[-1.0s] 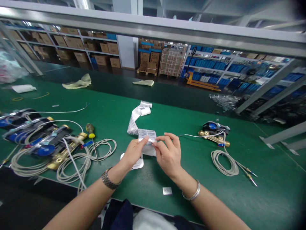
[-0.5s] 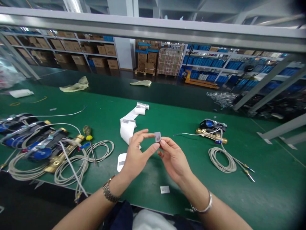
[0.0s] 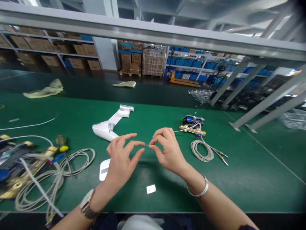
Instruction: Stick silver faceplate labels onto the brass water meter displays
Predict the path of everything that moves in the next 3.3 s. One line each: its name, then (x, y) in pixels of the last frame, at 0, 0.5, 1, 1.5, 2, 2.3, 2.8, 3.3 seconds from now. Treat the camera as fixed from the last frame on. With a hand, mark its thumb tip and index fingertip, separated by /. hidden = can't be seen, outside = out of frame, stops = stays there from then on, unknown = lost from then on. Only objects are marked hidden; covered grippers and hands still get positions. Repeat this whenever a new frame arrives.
small silver sticker: (147, 145) (221, 132) (224, 127) (218, 130) (198, 138) (183, 144) stops
brass water meter with black display housing and cables: (193, 125) (193, 125) (196, 125) (179, 147) stops
left hand: (143, 149)/(141, 142) (183, 134)/(183, 129) (206, 125)/(202, 121) (182, 144)/(178, 134) (180, 150)/(175, 137) (182, 152)/(176, 138) (183, 152)/(177, 138) (183, 154)/(178, 139)
right hand: (153, 142)/(153, 144) (226, 130)/(223, 134) (227, 129)/(225, 132) (222, 131)/(216, 133) unknown

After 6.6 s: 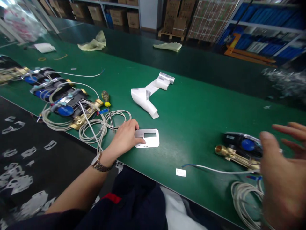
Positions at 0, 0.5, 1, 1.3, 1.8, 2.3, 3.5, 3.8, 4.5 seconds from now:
silver faceplate label: (147, 138) (173, 158) (183, 168) (184, 170) (186, 171) (188, 174) (185, 189) (184, 187) (214, 155)
white faceplate backing paper: hidden hidden hidden hidden hidden hidden (187, 194) (187, 193) (176, 196)
left hand: (144, 140)/(138, 131) (169, 140)/(167, 143) (179, 147)/(175, 148) (179, 149)/(175, 150) (181, 150)/(177, 152) (183, 153)/(179, 154) (190, 177)/(200, 164) (195, 168)/(199, 170) (160, 211)/(155, 216)

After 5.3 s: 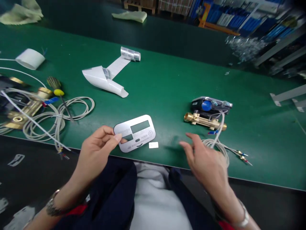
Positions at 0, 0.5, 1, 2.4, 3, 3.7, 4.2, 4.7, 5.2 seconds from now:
silver faceplate label: (135, 134) (159, 144) (163, 144) (163, 143) (162, 142) (163, 142) (154, 153) (161, 141) (216, 100)
small silver sticker: (153, 145) (153, 145) (153, 145) (153, 145) (153, 145) (153, 145) (153, 145) (153, 145) (207, 103)
left hand: (121, 134)/(116, 138) (146, 140)/(142, 145) (151, 137)/(147, 137) (151, 137)/(146, 137) (152, 137)/(144, 139) (155, 162)/(162, 143) (151, 157)/(149, 150) (157, 164)/(161, 143) (157, 165)/(150, 135)
right hand: (181, 143)/(188, 134) (171, 144)/(175, 149) (172, 141)/(177, 146) (172, 139)/(177, 144) (172, 139)/(177, 145) (172, 139)/(177, 144) (158, 167)/(161, 171) (167, 137)/(174, 144) unknown

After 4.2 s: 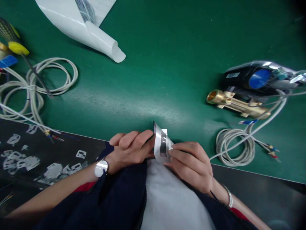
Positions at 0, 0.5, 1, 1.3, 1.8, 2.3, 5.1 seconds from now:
brass water meter with black display housing and cables: (252, 88) (252, 88) (246, 88) (242, 89) (190, 99) (174, 95) (156, 109)
silver faceplate label: (162, 143) (172, 129) (293, 66) outside outside hidden (174, 87)
small silver sticker: (164, 132) (161, 132) (265, 76) outside outside hidden (152, 88)
left hand: (158, 146)/(156, 139) (165, 154)/(172, 132) (164, 156)/(157, 120) (164, 151)/(164, 123) (197, 103)/(179, 70) (153, 113)/(168, 81) unknown
right hand: (167, 161)/(170, 168) (182, 126)/(190, 134) unknown

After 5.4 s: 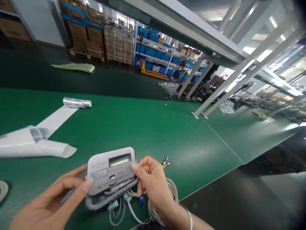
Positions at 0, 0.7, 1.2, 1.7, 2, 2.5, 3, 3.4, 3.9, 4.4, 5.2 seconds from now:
brass water meter with black display housing and cables: (112, 182) (113, 183) (115, 177) (116, 178) (116, 177) (116, 177) (116, 178) (115, 178) (116, 178) (115, 181) (117, 186)
silver faceplate label: (111, 170) (113, 171) (116, 171) (117, 175) (117, 175) (117, 175) (117, 175) (116, 175) (117, 176) (116, 178) (118, 185)
small silver sticker: (99, 174) (100, 176) (102, 177) (103, 185) (103, 186) (103, 185) (103, 186) (102, 186) (103, 185) (102, 187) (104, 196)
right hand: (133, 162)/(138, 171) (132, 163)/(139, 174) (132, 166)/(140, 174) (134, 169)/(140, 175) (133, 169)/(140, 176) (133, 169)/(140, 176) (132, 170)/(139, 176) (132, 171)/(140, 175) (132, 171)/(140, 176) (132, 175)/(141, 180) (133, 180)/(143, 188)

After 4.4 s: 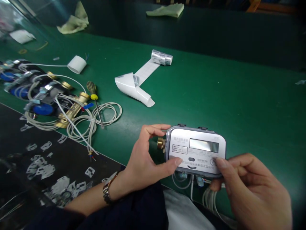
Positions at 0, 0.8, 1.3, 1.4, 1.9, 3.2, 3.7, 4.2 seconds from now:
brass water meter with black display housing and cables: (195, 153) (194, 158) (192, 160) (193, 160) (191, 159) hidden hidden (180, 184)
silver faceplate label: (197, 151) (196, 158) (193, 160) (193, 160) (192, 159) hidden hidden (181, 180)
small silver sticker: (180, 149) (179, 158) (179, 159) (179, 159) (178, 158) hidden hidden (161, 175)
left hand: (180, 161)/(165, 137) (174, 148)/(173, 134) (171, 145)/(173, 137) stops
right hand: (216, 161)/(223, 172) (215, 166)/(224, 183) (218, 164)/(225, 183) (218, 164)/(224, 183) (218, 164)/(220, 180) unknown

